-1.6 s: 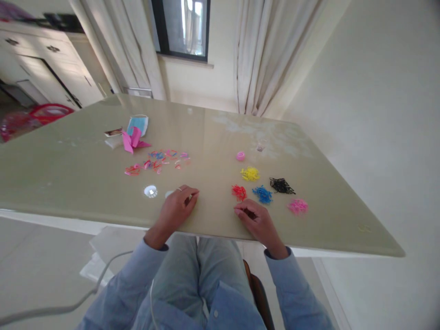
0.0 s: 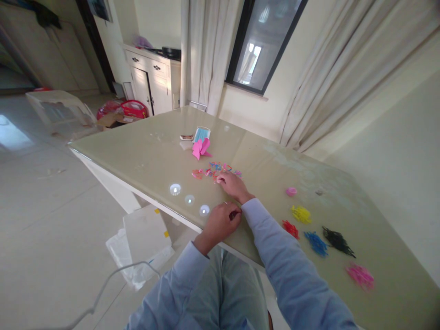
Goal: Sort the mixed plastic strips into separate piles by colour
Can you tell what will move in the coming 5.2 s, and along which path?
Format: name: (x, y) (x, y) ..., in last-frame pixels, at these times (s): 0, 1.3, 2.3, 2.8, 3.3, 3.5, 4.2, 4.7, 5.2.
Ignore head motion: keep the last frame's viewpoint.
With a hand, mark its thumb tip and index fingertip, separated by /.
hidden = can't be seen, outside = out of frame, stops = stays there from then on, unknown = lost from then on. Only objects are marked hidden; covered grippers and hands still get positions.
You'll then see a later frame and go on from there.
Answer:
pink plastic strip: (218, 180) (325, 231) (383, 278) hidden hidden hidden hidden hidden hidden
left hand: (237, 214)/(241, 215) (240, 211)/(236, 210) (235, 206)/(226, 203) (235, 207)/(227, 204) (235, 207)/(229, 204) (236, 208)/(231, 205) (210, 185)/(212, 182) (189, 173)/(193, 173) (192, 172)/(192, 174)
right hand: (220, 180)/(217, 183) (334, 234)/(324, 234) (392, 278)/(379, 274) (382, 282)/(370, 275) (334, 269)/(326, 267) (291, 255)/(285, 254) (270, 239)/(266, 240) stops

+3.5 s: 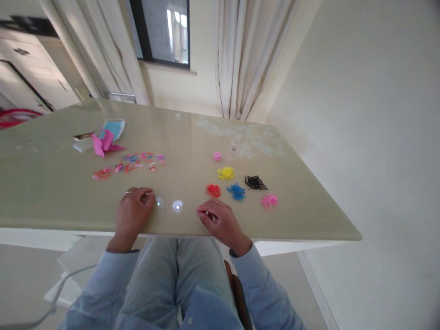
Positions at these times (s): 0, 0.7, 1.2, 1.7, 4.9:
left hand: (152, 193)/(152, 192) (115, 181)/(122, 177) (85, 178)/(99, 176) (89, 175)/(95, 176) (217, 189)/(220, 190)
right hand: (200, 213)/(195, 215) (182, 208)/(183, 210) stops

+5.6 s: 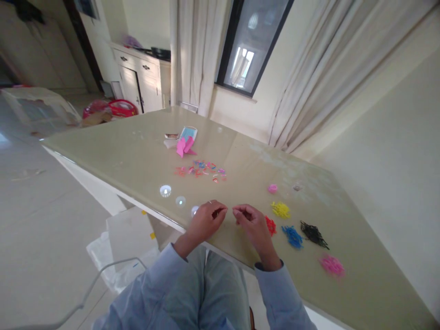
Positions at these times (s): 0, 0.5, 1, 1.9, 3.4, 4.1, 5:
red plastic strips: hidden hidden (198, 174) (219, 187) (272, 223) hidden hidden
left hand: (226, 211)/(228, 213) (221, 216)/(227, 212) (220, 216)/(227, 211) (222, 212)/(227, 213) (225, 211)/(226, 212) (225, 211)/(227, 213) (178, 180)/(181, 176)
right hand: (235, 210)/(232, 210) (197, 181)/(196, 178) (200, 174)/(198, 177) (220, 183)/(223, 190) (276, 223)/(272, 225) (259, 227)/(253, 229) (242, 227)/(238, 229)

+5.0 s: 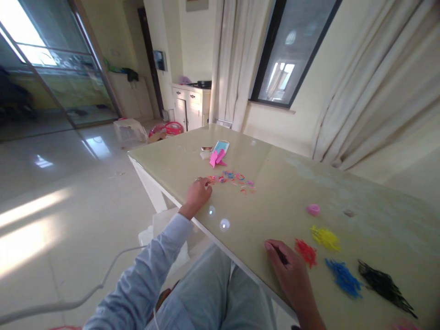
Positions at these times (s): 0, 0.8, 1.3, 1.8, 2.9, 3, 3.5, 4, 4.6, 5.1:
red plastic strips: (211, 180) (210, 178) (208, 175) (233, 203) (304, 244) hidden hidden hidden hidden hidden
left hand: (208, 186)/(211, 184) (208, 179)/(210, 180) (208, 176)/(209, 178) (236, 201)/(231, 207) (302, 236)/(303, 240) (302, 238)/(304, 244) (295, 232)/(298, 236) (237, 210)/(239, 214) (235, 211)/(239, 212) (234, 211)/(236, 217)
right hand: (269, 244)/(265, 246) (267, 243)/(265, 246) (268, 243)/(265, 246) (269, 244)/(264, 246) (266, 247)/(261, 250) (264, 247)/(260, 251) (263, 248)/(258, 250) (266, 244)/(262, 248) (229, 185)/(228, 185) (218, 180)/(220, 183)

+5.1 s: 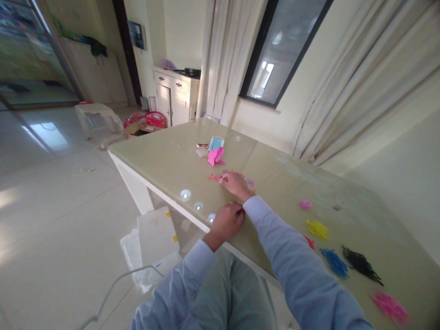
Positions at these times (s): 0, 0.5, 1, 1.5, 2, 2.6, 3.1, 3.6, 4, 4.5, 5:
pink plastic strip: (221, 179) (222, 177) (236, 183) (270, 198) (328, 238) (390, 291) (404, 317) hidden hidden hidden hidden
left hand: (241, 212)/(243, 217) (241, 212)/(245, 216) (242, 212)/(246, 213) (242, 210)/(244, 212) (244, 210)/(242, 210) (244, 212)/(239, 209) (244, 213)/(238, 209) (246, 213)/(240, 211) (245, 213)/(243, 213) (242, 209)/(244, 211) (236, 195)/(238, 191)
right hand: (220, 179)/(221, 183) (225, 178)/(222, 182) (235, 182)/(233, 187) (273, 202)/(268, 203) (331, 244)/(320, 239) (399, 299)/(381, 289) (414, 318)/(399, 315) (420, 318)/(406, 317) (308, 258)/(300, 247) (287, 250)/(280, 244) (285, 248)/(279, 241)

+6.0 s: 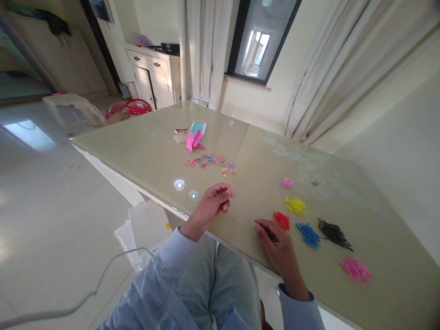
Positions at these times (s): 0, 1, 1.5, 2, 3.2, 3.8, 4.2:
pink plastic strip: (232, 192) (374, 256) (367, 266) hidden hidden hidden hidden
left hand: (234, 189)/(232, 194) (365, 256)/(372, 259) (352, 257)/(356, 262) (358, 245)/(358, 245) (228, 205)/(233, 206) stops

